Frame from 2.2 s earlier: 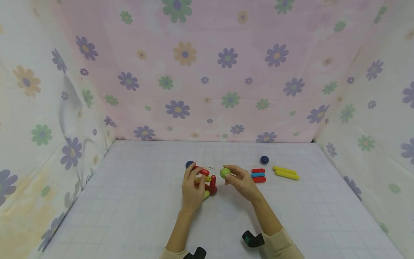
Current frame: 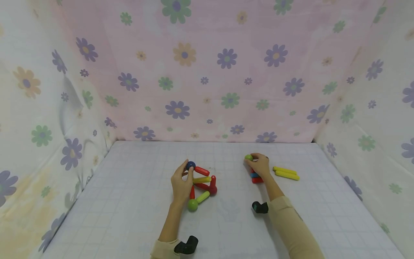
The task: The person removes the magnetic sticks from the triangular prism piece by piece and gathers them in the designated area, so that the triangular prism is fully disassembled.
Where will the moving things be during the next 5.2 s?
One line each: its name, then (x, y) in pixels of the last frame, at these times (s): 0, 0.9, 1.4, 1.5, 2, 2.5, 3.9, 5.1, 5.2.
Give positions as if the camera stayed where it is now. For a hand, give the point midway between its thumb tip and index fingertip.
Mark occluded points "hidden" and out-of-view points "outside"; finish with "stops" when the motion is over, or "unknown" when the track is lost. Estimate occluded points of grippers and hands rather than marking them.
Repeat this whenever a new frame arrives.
short red magnetic stick: (202, 171) (202, 171) (202, 171) (202, 171) (202, 171) (202, 171) (202, 169) (236, 169) (241, 171)
right hand: (253, 157) (252, 157) (233, 161) (230, 161) (213, 168) (207, 172) (206, 170) (241, 171) (246, 172)

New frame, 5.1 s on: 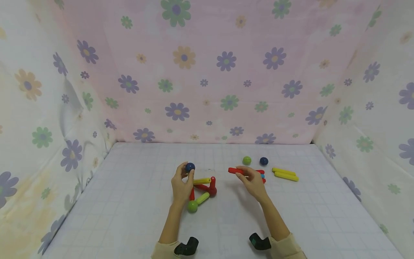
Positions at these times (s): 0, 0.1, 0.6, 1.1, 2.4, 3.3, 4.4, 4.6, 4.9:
short red magnetic stick: (235, 170) (240, 172) (260, 181) (263, 187) stops
right hand: (241, 172) (245, 173) (266, 182) (269, 186) (270, 181) (230, 171) (197, 167) stops

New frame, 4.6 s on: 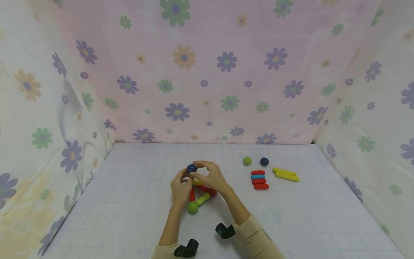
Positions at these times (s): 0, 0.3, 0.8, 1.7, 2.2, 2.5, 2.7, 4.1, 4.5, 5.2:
dark blue magnetic ball: (191, 169) (192, 169) (193, 171) (204, 161) (223, 160) (229, 162) stops
right hand: (196, 169) (196, 170) (194, 172) (207, 162) (226, 160) (231, 161) (232, 162) (233, 163) (235, 162) (216, 178)

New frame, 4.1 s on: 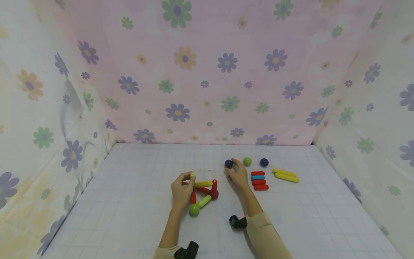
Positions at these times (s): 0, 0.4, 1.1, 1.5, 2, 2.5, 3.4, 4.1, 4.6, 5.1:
short light green magnetic stick: (193, 178) (193, 178) (193, 178) (192, 178) (192, 178) (189, 178) (191, 172) (191, 165) stops
magnetic stick-and-ball prism frame: (202, 194) (202, 193) (202, 193) (202, 193) (202, 192) (201, 189) (198, 183) (189, 181) stops
left hand: (197, 176) (197, 176) (197, 175) (196, 175) (202, 184) (204, 191) stops
right hand: (233, 164) (235, 162) (216, 178) (213, 184) (214, 185) (212, 181) (212, 183) (210, 188) (212, 189) (214, 189)

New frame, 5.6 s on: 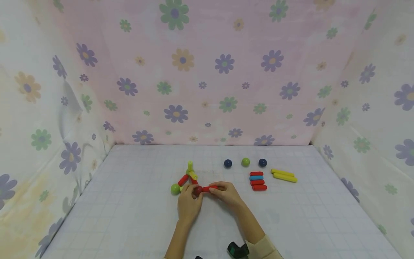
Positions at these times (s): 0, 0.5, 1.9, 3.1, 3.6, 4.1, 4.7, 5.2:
short red magnetic stick: (210, 189) (221, 186) (260, 192) stops
short light green magnetic stick: (190, 165) (190, 165) (190, 165) (190, 165) (190, 165) (191, 166) (204, 171) (215, 178)
magnetic stick-and-ball prism frame: (188, 181) (188, 181) (187, 181) (187, 181) (187, 182) (188, 182) (196, 184) (204, 187)
right hand: (214, 189) (226, 186) (268, 190) (270, 192) (270, 191) (273, 189) (272, 183) (249, 184)

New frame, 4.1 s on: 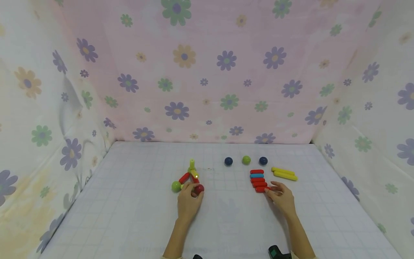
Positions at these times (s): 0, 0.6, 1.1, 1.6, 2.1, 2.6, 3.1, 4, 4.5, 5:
short light green magnetic stick: (192, 164) (205, 169) (215, 176) (221, 181) (224, 185) (230, 186) (224, 184) (218, 187) (216, 187) (227, 185)
magnetic stick-and-ball prism frame: (189, 179) (196, 182) (204, 184) (208, 187) (210, 187) (208, 185) (203, 181) (199, 179) stops
left hand: (205, 190) (209, 194) (208, 195) (209, 197) (209, 197) (206, 192) (211, 193) (214, 190) stops
right hand: (273, 187) (273, 181) (250, 182) (228, 181) (226, 187) (230, 187) (225, 184) (220, 188) (220, 187) (231, 184)

